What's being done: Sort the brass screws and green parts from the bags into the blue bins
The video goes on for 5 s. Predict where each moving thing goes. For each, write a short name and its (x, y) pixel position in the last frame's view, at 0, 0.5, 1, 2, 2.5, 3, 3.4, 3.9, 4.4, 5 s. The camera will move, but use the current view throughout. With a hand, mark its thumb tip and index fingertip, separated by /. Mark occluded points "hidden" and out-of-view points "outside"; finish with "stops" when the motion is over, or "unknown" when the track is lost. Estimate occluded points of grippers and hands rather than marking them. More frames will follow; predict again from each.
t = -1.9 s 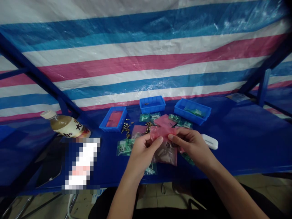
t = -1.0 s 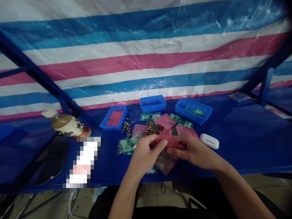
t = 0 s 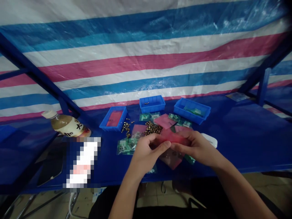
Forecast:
large pink plastic bag: (171, 150) (165, 145) (162, 143) (166, 146) (166, 144) (158, 137) (141, 140) (115, 117) (116, 117) (114, 118)
left hand: (170, 142)/(168, 140) (165, 139)/(165, 137) (162, 136)/(161, 139) (168, 146)/(166, 146) (161, 142)/(161, 143) (163, 142)/(157, 127) (143, 142)/(141, 140) (114, 113)/(116, 112) (108, 122)/(121, 117) (152, 129)/(153, 128)
right hand: (171, 147)/(171, 147) (168, 140)/(167, 142) (165, 148)/(167, 154) (167, 141)/(168, 144) (171, 140)/(168, 140) (168, 143)/(165, 123) (167, 147)/(162, 125) (176, 134)/(170, 124) (176, 132)/(170, 129) (175, 133)/(168, 134)

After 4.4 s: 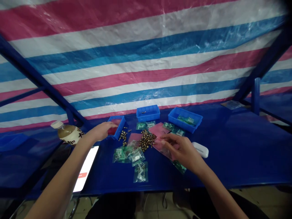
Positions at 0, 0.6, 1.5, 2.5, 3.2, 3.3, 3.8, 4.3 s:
left hand: (106, 131)/(119, 126) (145, 138)/(147, 137) (155, 141)/(160, 134) (152, 140)/(154, 134) (129, 131)/(133, 128) (130, 130)/(133, 129) (136, 126)/(139, 127) (146, 119)/(147, 120)
right hand: (163, 142)/(159, 138) (162, 142)/(158, 143) (159, 138)/(157, 138) (153, 135)/(155, 143) (145, 133)/(144, 133) (145, 133)/(145, 133) (144, 120)/(143, 122) (145, 119)/(146, 119)

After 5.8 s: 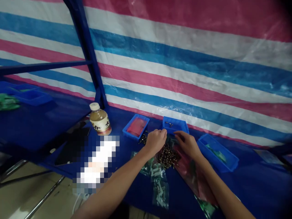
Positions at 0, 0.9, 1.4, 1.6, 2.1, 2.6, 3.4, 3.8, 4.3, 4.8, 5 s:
white earbud case: (233, 197) (233, 197) (233, 197) (233, 197) (232, 197) (232, 196) (110, 147) (105, 148) (107, 150) stops
left hand: (166, 134)/(165, 135) (174, 141)/(173, 135) (174, 139)/(175, 137) (174, 139)/(175, 135) (167, 133)/(169, 127) (166, 133)/(168, 128) (165, 136)/(164, 137) (167, 137)/(163, 138) stops
right hand: (177, 136)/(174, 134) (179, 137)/(176, 137) (178, 138)/(174, 138) (178, 137)/(174, 140) (195, 131)/(192, 128) (234, 206)/(231, 195) (112, 153)/(112, 147) (106, 154)/(108, 145) (109, 157)/(113, 144) (110, 155)/(106, 152) (111, 155)/(107, 153)

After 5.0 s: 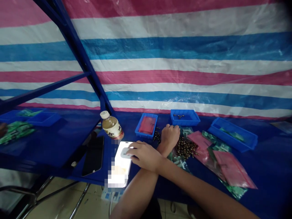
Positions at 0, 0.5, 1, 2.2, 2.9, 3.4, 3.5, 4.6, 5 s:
white earbud case: (126, 153) (127, 153) (127, 153) (127, 153) (126, 143) stops
smartphone with lit screen: (120, 165) (120, 165) (122, 160) (119, 152) stops
left hand: (179, 129)/(177, 131) (180, 129)/(177, 130) (183, 130)/(178, 129) (186, 131)/(180, 131) (183, 130)/(180, 132) unknown
right hand: (132, 157)/(127, 156) (124, 172)/(119, 175) (114, 186)/(112, 185) (116, 165)/(111, 169) (128, 147)/(123, 145) (179, 137)/(173, 132) (189, 136)/(183, 133) (189, 129)/(186, 131) (193, 128)/(190, 132)

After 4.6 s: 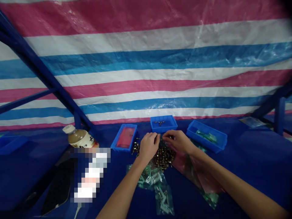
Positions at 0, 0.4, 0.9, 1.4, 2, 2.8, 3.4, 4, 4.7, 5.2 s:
small bag of green parts: hidden hidden hidden hidden hidden (174, 144) (205, 129) (209, 135) stops
small bag of green parts: hidden hidden hidden hidden hidden hidden (200, 150) (188, 145) (174, 139) (176, 139)
left hand: (159, 135)/(158, 140) (167, 140)/(166, 142) (166, 141)/(166, 137) (156, 137)/(156, 136) (156, 135)/(157, 134) (174, 144)/(170, 150) (169, 137)/(170, 141) (166, 136)/(166, 140) (176, 143)/(175, 146) (169, 144)/(175, 141)
right hand: (164, 138)/(162, 140) (167, 137)/(166, 140) (169, 137)/(168, 139) (164, 135)/(163, 135) (168, 141)/(166, 140) (175, 147)/(176, 149) (205, 129)/(205, 125) (189, 142)/(188, 143) (182, 143)/(178, 144) (187, 141)/(180, 141)

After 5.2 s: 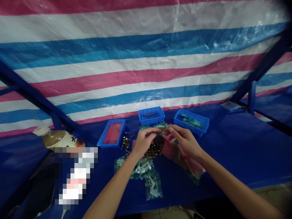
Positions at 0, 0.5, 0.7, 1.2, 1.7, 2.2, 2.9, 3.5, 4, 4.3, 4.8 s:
small pink plastic bag: (169, 132) (169, 132) (168, 132) (171, 127) (165, 130) (167, 134) (168, 138) (164, 134) (165, 130) (130, 133) (111, 133)
small bag of green parts: (162, 128) (187, 119) (192, 119) stops
left hand: (156, 134)/(161, 131) (147, 127)/(150, 123) (150, 129)/(152, 126) (159, 130)/(159, 125) (162, 133)/(161, 131) (162, 133)/(161, 129) (168, 140)/(168, 140) (162, 132)/(162, 135) (165, 135)/(164, 138) (130, 140)/(130, 141) (105, 133)/(105, 129)
right hand: (172, 128)/(165, 130) (180, 126)/(177, 122) (169, 139)/(168, 133) (180, 125)/(177, 125) (168, 135)/(166, 133) (170, 134)/(170, 127) (170, 133)/(169, 138) (167, 137)/(170, 141) (166, 135)/(164, 138) (165, 138)/(165, 141) (166, 138)/(166, 143)

